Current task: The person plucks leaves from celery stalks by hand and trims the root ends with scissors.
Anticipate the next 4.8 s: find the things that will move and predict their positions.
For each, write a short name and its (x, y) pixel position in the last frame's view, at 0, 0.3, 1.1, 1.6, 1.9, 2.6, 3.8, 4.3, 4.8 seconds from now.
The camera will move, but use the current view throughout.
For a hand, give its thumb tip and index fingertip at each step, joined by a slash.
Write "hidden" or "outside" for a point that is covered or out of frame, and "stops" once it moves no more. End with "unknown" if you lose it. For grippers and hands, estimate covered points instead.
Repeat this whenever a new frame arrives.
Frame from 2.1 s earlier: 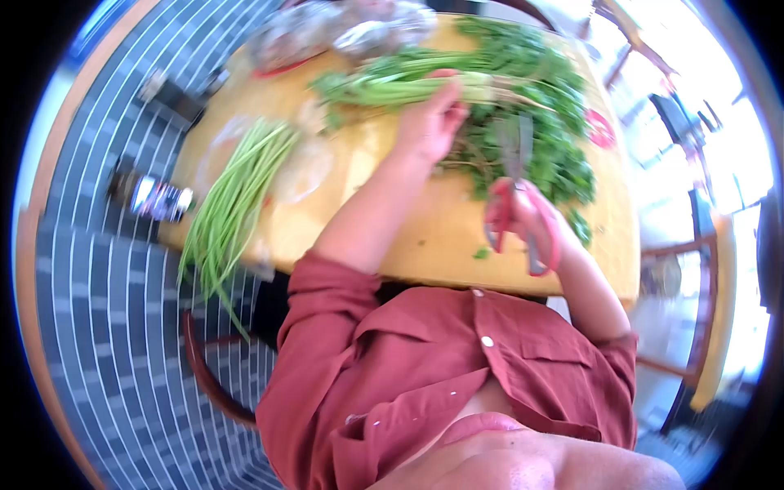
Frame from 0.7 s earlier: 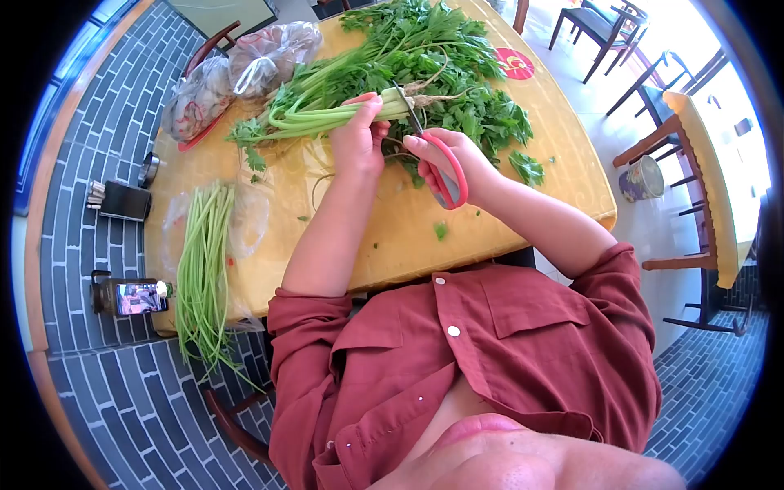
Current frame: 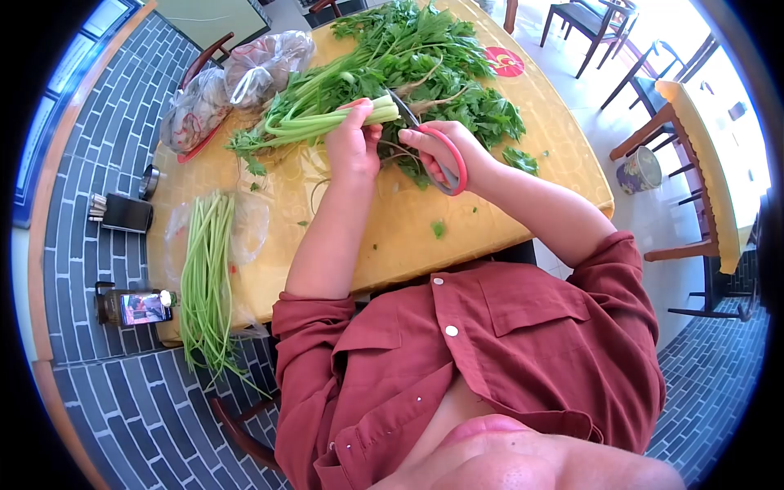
red and gray scissors: (424, 135) (438, 129) hidden hidden hidden (520, 134) stops
small bunch of celery stalks: (311, 124) (300, 119) (258, 119) (325, 111) (355, 102) (390, 86) (385, 93) (376, 105) (374, 108)
left hand: (367, 103)/(363, 100) (341, 97)/(343, 99) (284, 98)/(284, 87) (373, 131)/(383, 124) (402, 152)/(415, 135) (418, 140)/(427, 128) (350, 148)/(332, 132) (346, 158)/(330, 149) (348, 161)/(327, 152)
right hand: (402, 134)/(422, 156) (425, 124)/(420, 146) (525, 118)/(519, 97) (391, 89)/(368, 123) (330, 77)/(320, 88) (359, 18)/(339, 24) (419, 56)/(420, 46) (425, 54)/(418, 47) (424, 56)/(417, 52)

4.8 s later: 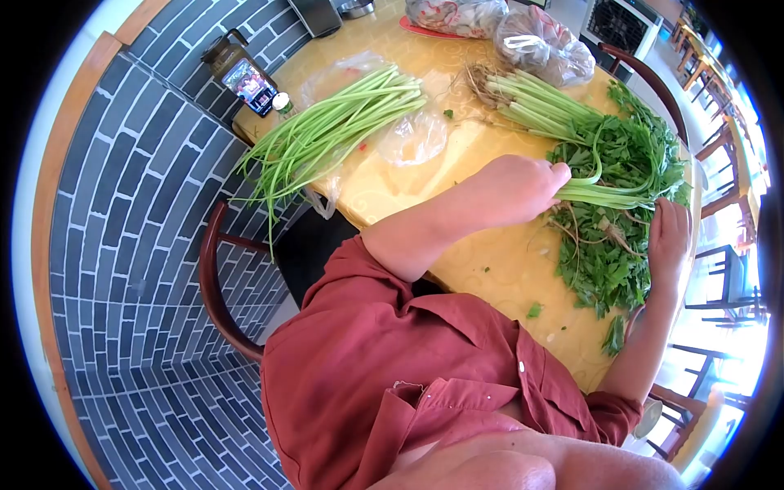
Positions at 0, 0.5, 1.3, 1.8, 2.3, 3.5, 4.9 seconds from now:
small bunch of celery stalks: (604, 196) (610, 200) (614, 195) (605, 189) (602, 185) (603, 197) (590, 176)
left hand: (551, 203)/(549, 181) (561, 211)/(556, 191) (551, 194)/(555, 170) (550, 190)/(554, 166) (551, 190)/(555, 165) (548, 194)/(547, 174) (541, 179)/(542, 154)
right hand: (661, 208)/(661, 199) (685, 207)/(682, 200) (676, 214)/(674, 206) (717, 226)/(712, 217) (638, 207)/(638, 185) (662, 207)/(656, 211) (673, 214)/(670, 206)

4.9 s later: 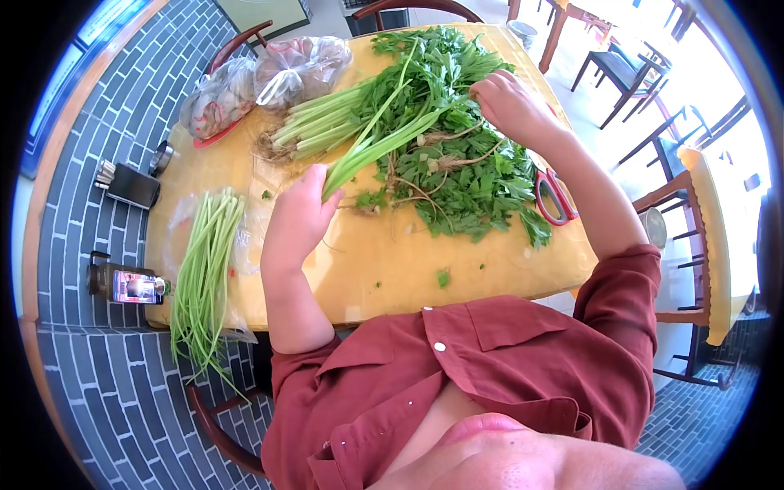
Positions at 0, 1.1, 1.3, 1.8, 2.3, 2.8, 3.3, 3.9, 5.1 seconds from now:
small bunch of celery stalks: (377, 147) (369, 142) (368, 139) (369, 141) (375, 144) (359, 138) (351, 130) (358, 131) (338, 131)
left hand: (342, 191)/(328, 172) (338, 187)/(321, 175) (334, 185)/(318, 174) (337, 187)/(319, 174) (349, 194)/(334, 179) (331, 182)/(316, 168) (318, 178)/(306, 169) (321, 181)/(309, 170) (311, 175)/(304, 169)
right hand: (481, 93)/(475, 90) (449, 86)/(440, 76) (452, 92)/(449, 83) (458, 93)/(461, 88) (468, 85)/(474, 84) (483, 90)/(470, 71) (455, 95)/(453, 88) (495, 76)/(491, 68) (435, 97)/(432, 94)

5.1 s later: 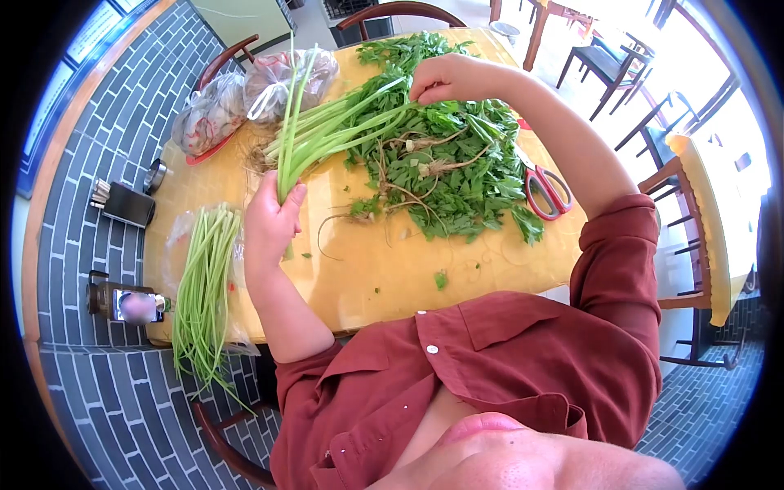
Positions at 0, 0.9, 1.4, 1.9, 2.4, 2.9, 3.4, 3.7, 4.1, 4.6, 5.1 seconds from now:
small bunch of celery stalks: (328, 141) (322, 141) (314, 144) outside outside outside (336, 6) (341, 15) (309, 37) (276, 47) (262, 55)
left hand: (305, 185)/(297, 180) (304, 187)/(298, 180) (299, 181)/(296, 179) (203, 19)/(221, 26) unknown
right hand: (422, 102)/(419, 100) (457, 73)/(451, 65) (380, 129)/(377, 116) (436, 39)/(424, 34) (474, 48)/(462, 52) (523, 43)/(516, 48) (359, 109)/(357, 86) (325, 80)/(329, 70) (354, 87)/(349, 84) (386, 95)/(376, 109) (313, 133)/(307, 98)

